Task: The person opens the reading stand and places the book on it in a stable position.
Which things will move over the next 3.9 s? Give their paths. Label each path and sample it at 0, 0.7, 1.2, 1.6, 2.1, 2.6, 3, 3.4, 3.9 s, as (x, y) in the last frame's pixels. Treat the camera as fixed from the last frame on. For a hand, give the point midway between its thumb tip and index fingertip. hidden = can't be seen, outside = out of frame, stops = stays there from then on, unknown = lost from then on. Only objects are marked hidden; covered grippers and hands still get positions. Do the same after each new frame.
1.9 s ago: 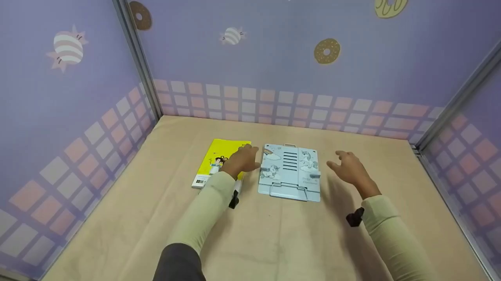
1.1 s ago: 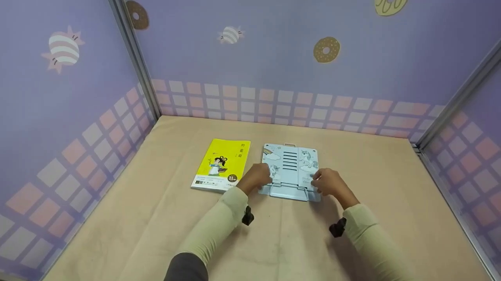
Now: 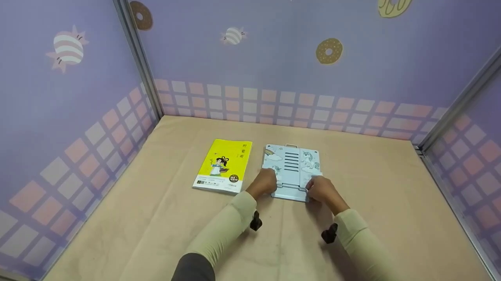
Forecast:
left hand: (268, 182) (272, 182) (272, 184) (272, 185) (273, 178) (264, 161) (265, 161) (266, 160) (264, 155)
right hand: (305, 190) (305, 189) (305, 189) (305, 190) (307, 185) (320, 168) (316, 169) (315, 172) (320, 167)

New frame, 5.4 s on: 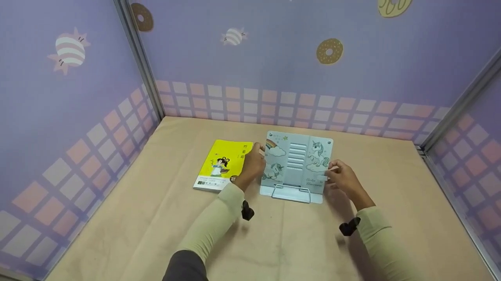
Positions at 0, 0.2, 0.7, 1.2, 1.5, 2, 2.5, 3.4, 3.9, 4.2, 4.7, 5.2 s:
left hand: (261, 151) (263, 149) (273, 141) (279, 131) (282, 130) (289, 126) (301, 126) stops
right hand: (324, 168) (325, 169) (324, 176) (314, 181) (309, 187) (298, 187) (283, 188) (329, 185) (334, 191) (337, 183) (328, 171) (313, 177)

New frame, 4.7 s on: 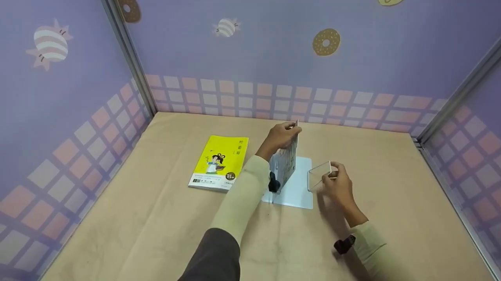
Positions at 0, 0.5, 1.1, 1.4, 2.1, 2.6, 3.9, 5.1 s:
light blue reading stand: (287, 164) (287, 164) (286, 165) (289, 165) (302, 168) (302, 167) (302, 168) (300, 162)
left hand: (296, 122) (296, 122) (295, 122) (300, 124) (314, 134) (313, 131) (308, 131) (281, 129)
right hand: (325, 166) (310, 173) (298, 178) (299, 179) (304, 178) (298, 181) (292, 180) (321, 177)

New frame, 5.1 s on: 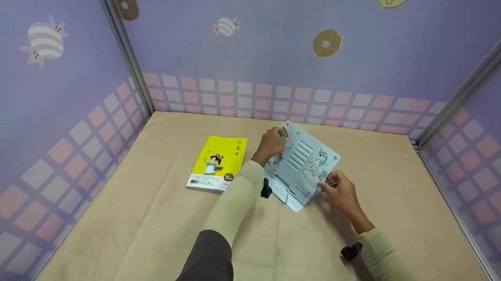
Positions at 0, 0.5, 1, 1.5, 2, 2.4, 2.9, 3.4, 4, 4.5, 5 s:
yellow book: (218, 162) (218, 162) (218, 162) (218, 162) (218, 162) (220, 164) (220, 165) (220, 171) (231, 152) (255, 134) (289, 127)
left hand: (280, 131) (269, 136) (268, 141) (249, 139) (205, 148) (199, 162) (193, 163) (196, 165) (208, 151) (228, 135) (258, 128)
right hand: (320, 179) (328, 167) (329, 160) (313, 149) (250, 162) (238, 173) (241, 172) (239, 173) (250, 156) (277, 140) (311, 134)

